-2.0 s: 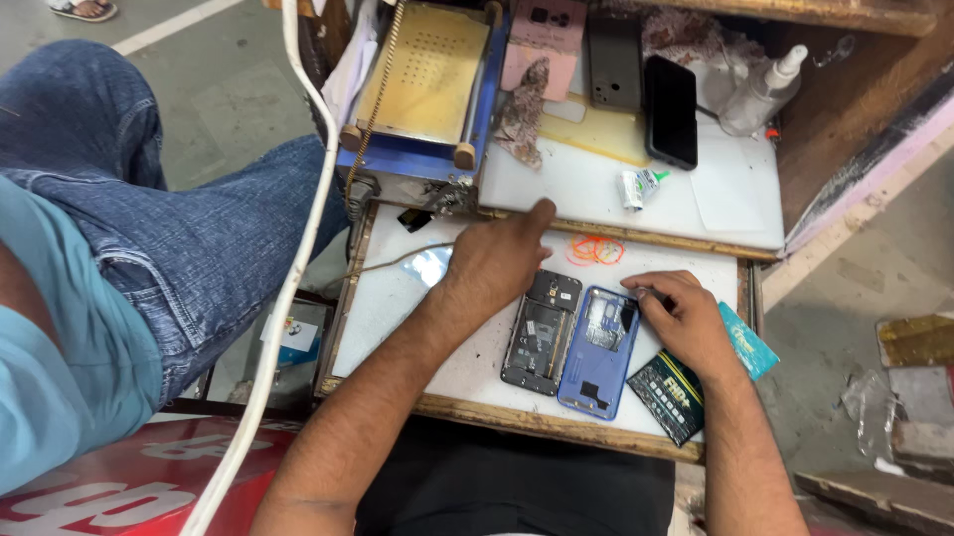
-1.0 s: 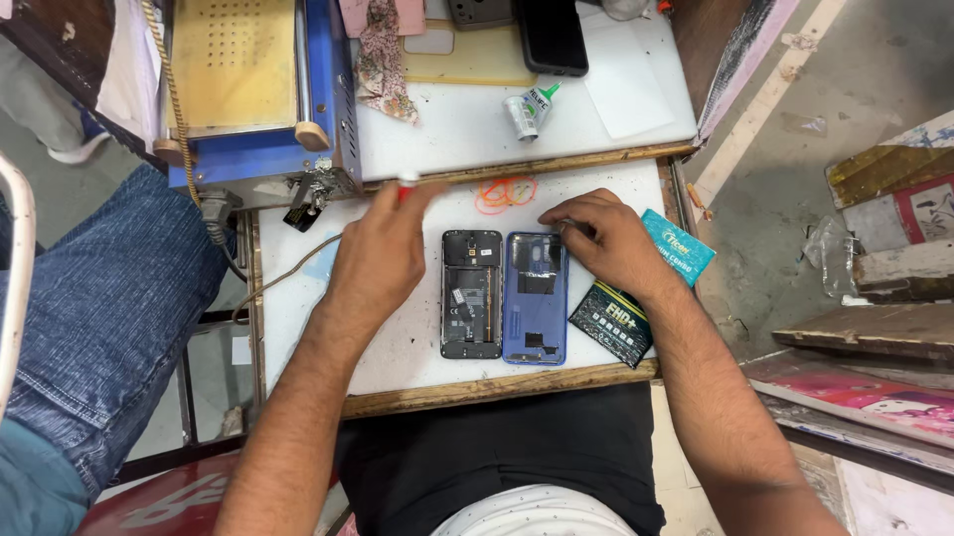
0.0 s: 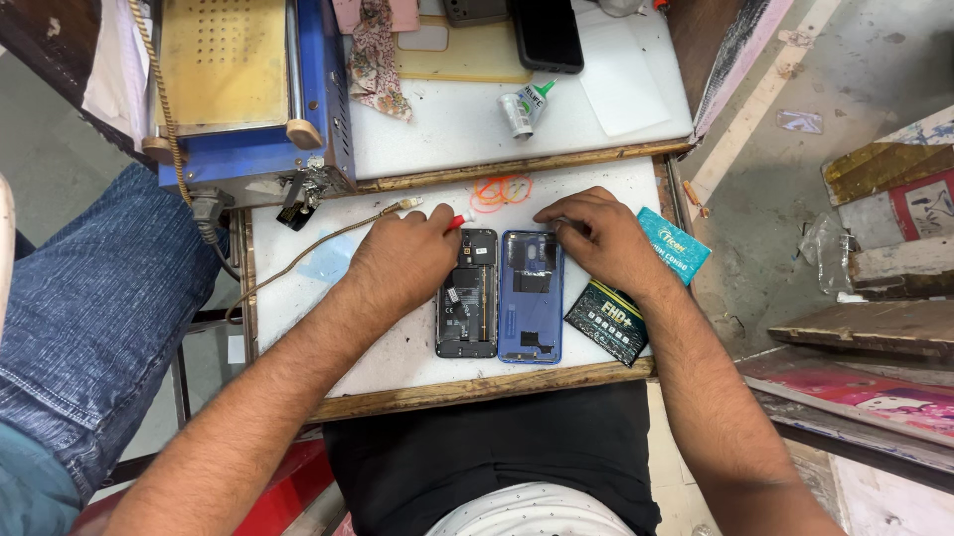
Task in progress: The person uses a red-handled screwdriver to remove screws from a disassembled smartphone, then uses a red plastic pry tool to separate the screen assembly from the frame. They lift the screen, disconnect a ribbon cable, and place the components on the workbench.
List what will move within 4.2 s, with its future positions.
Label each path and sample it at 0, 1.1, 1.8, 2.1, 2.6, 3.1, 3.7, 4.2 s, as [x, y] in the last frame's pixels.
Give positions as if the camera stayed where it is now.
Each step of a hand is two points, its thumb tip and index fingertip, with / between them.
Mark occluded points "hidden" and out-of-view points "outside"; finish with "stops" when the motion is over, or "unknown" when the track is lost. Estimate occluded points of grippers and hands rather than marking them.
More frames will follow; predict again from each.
red-handled screwdriver: [453, 223] [456, 217] [452, 219] [451, 219] [446, 222] [445, 223] [444, 221] [431, 216]
left hand: [435, 253]/[436, 244] [445, 261]/[436, 240] [446, 255]/[443, 238] [445, 256]/[443, 237] [449, 261]/[446, 232] [450, 260]/[447, 232] [452, 261]/[448, 233] [453, 267]/[451, 225]
right hand: [557, 229]/[539, 217] [552, 221]/[537, 207] [533, 234]/[517, 219] [496, 283]/[483, 260] [500, 266]/[481, 248] [500, 261]/[486, 238] [510, 271]/[491, 222] [515, 265]/[501, 221]

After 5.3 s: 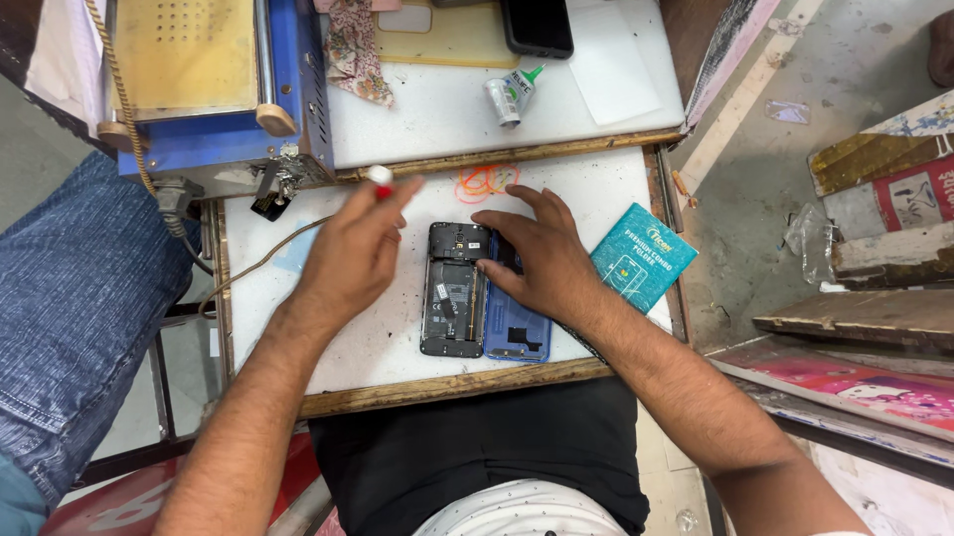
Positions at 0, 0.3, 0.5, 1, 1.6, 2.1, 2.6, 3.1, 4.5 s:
red-handled screwdriver: [383, 189] [383, 205] [379, 198] [415, 221] [467, 274] [343, 260] stops
opened smartphone body: [455, 290] [455, 290] [455, 290] [454, 290] [447, 273] [447, 273] [445, 285] [435, 280] [427, 290]
black motherboard cover plate: [458, 241] [457, 244] [458, 244] [464, 238] [517, 296] stops
left hand: [395, 232]/[419, 180] [415, 212]/[386, 150] [409, 204]/[389, 150] [435, 242]/[438, 230] [495, 323]/[480, 297] [385, 294]/[365, 266] [474, 363]/[457, 317] [476, 364]/[451, 308] [445, 281]/[443, 269]
right hand: [483, 270]/[480, 218] [480, 268]/[480, 220] [482, 261]/[481, 229] [493, 248]/[492, 224] [571, 181]/[547, 181] [541, 206]/[532, 196] [534, 217]/[525, 204] [536, 244]/[529, 224] [541, 205]/[536, 202]

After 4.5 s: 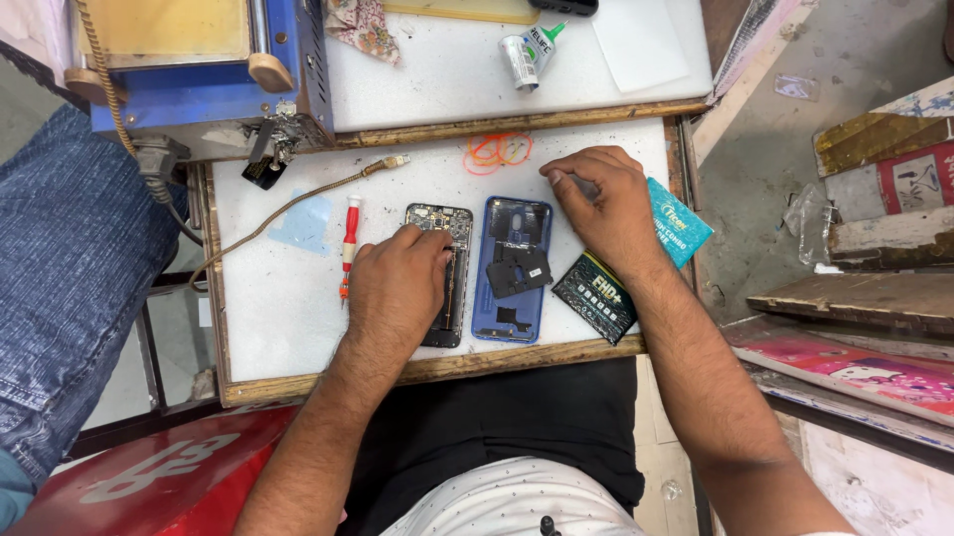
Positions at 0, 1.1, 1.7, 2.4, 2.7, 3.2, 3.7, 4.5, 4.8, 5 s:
red-handled screwdriver: [350, 247] [350, 247] [350, 247] [350, 247] [350, 247] [350, 247] [350, 247] [363, 246] [394, 325] [403, 331]
left hand: [448, 256]/[446, 243] [420, 250]/[418, 238] [423, 247]/[419, 243] [464, 257]/[465, 248] [463, 256]/[463, 247] [458, 255]/[454, 250] [447, 356]/[416, 276] [376, 272]/[327, 213] [426, 331]/[375, 310] [431, 326]/[394, 313]
right hand: [553, 177]/[547, 173] [550, 188]/[546, 182] [548, 190]/[545, 184] [548, 191]/[545, 183] [547, 192]/[544, 185] [542, 192]/[540, 184] [542, 201]/[539, 188] [545, 200]/[544, 189] [547, 194]/[545, 186] [551, 194]/[549, 184]

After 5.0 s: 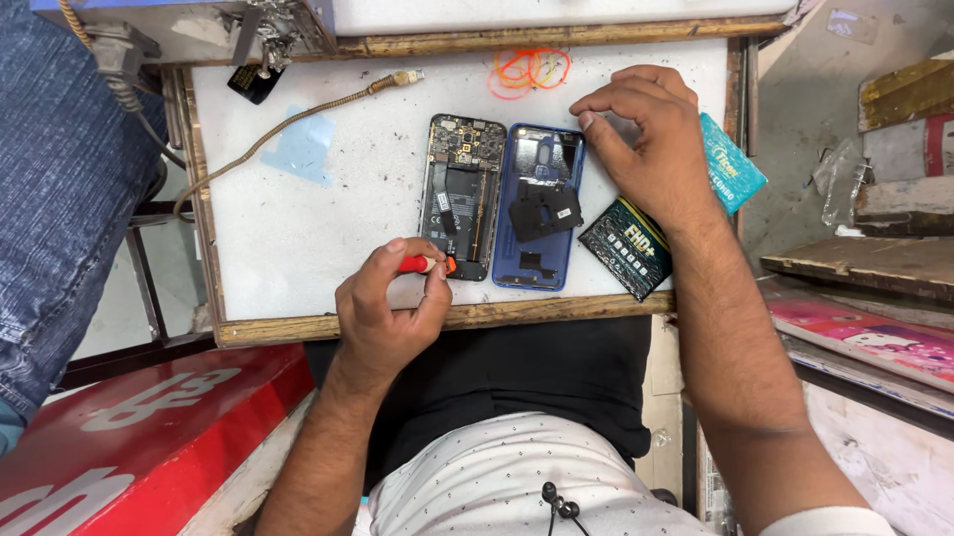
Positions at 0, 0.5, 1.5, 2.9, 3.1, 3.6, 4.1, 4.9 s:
red-handled screwdriver: [422, 264] [476, 274] hidden hidden hidden [324, 303] [233, 291] [236, 285]
left hand: [439, 266]/[401, 247] [453, 268]/[442, 258] [450, 268]/[465, 246] [437, 272]/[456, 243] [441, 268]/[448, 230] [428, 241]/[384, 213] [352, 245]/[309, 203] [471, 286]/[433, 191]
right hand: [585, 123]/[584, 111] [702, 79]/[689, 79] [649, 342]/[643, 340] [478, 293]/[476, 250] [476, 286]/[479, 249] [466, 269]/[462, 243] [513, 251]/[512, 234] [524, 294]/[547, 207]

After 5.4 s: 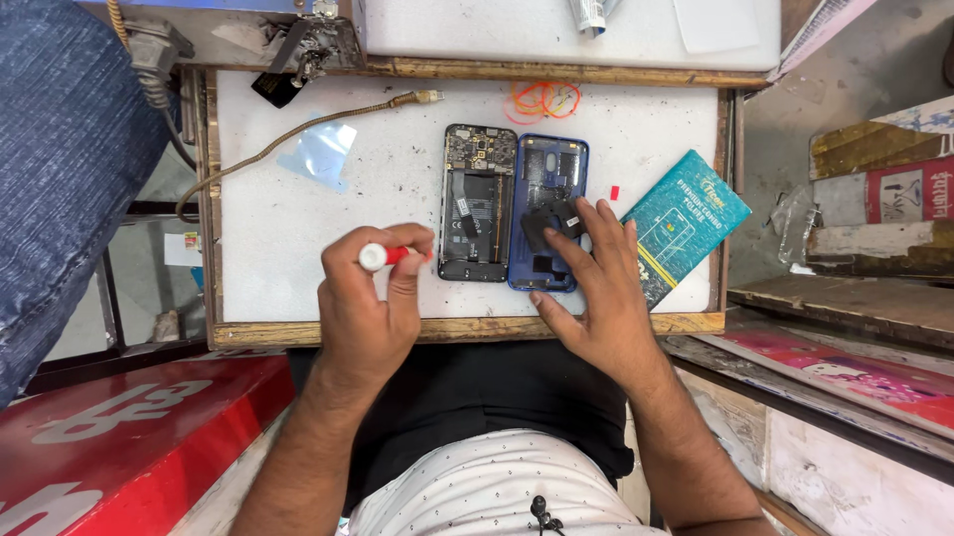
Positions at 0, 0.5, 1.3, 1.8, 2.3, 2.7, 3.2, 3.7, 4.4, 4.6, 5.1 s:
red-handled screwdriver: [394, 256] [412, 263] [437, 262] [429, 255] [430, 251] [443, 278] [445, 263] [428, 257] [373, 230] [400, 240] [415, 231]
left hand: [422, 252]/[389, 227] [441, 263]/[406, 230] [443, 274]/[420, 270] [447, 264]/[429, 244] [447, 257]/[427, 229] [437, 270]/[449, 235] [446, 262]/[449, 228] [447, 264]/[435, 232] [410, 255]/[416, 218] [437, 275]/[426, 252] [435, 259]/[418, 251]
right hand: [538, 299]/[552, 234] [547, 286]/[559, 235] [546, 284]/[554, 239] [548, 285]/[552, 241] [551, 284]/[555, 240] [551, 280]/[549, 250] [551, 279]/[544, 255] stops

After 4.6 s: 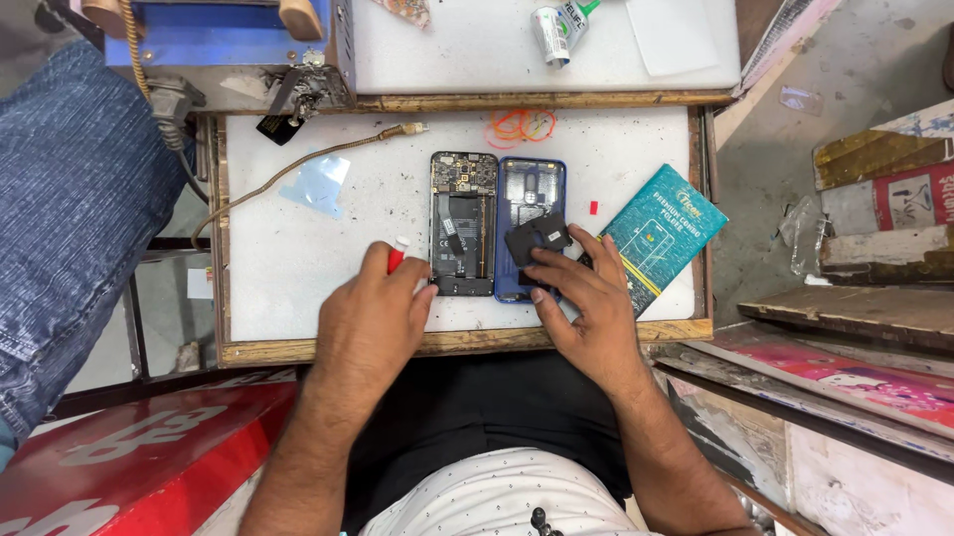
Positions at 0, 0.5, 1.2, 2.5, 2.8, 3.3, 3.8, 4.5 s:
red-handled screwdriver: [395, 258] [410, 250] [463, 270] hidden hidden hidden hidden [493, 278]
left hand: [431, 290]/[420, 268] [429, 275]/[414, 268] [490, 274]/[483, 228] [501, 282]/[500, 270] [505, 282]/[503, 259] [490, 285]/[512, 264] [485, 286]/[514, 260] [494, 283]/[498, 249]
right hand: [537, 293]/[530, 273] [536, 292]/[530, 272] [517, 308]/[517, 280] [526, 307]/[533, 297] [531, 306]/[532, 294] [527, 309]/[529, 293] [534, 304]/[539, 297] [529, 302]/[546, 298]

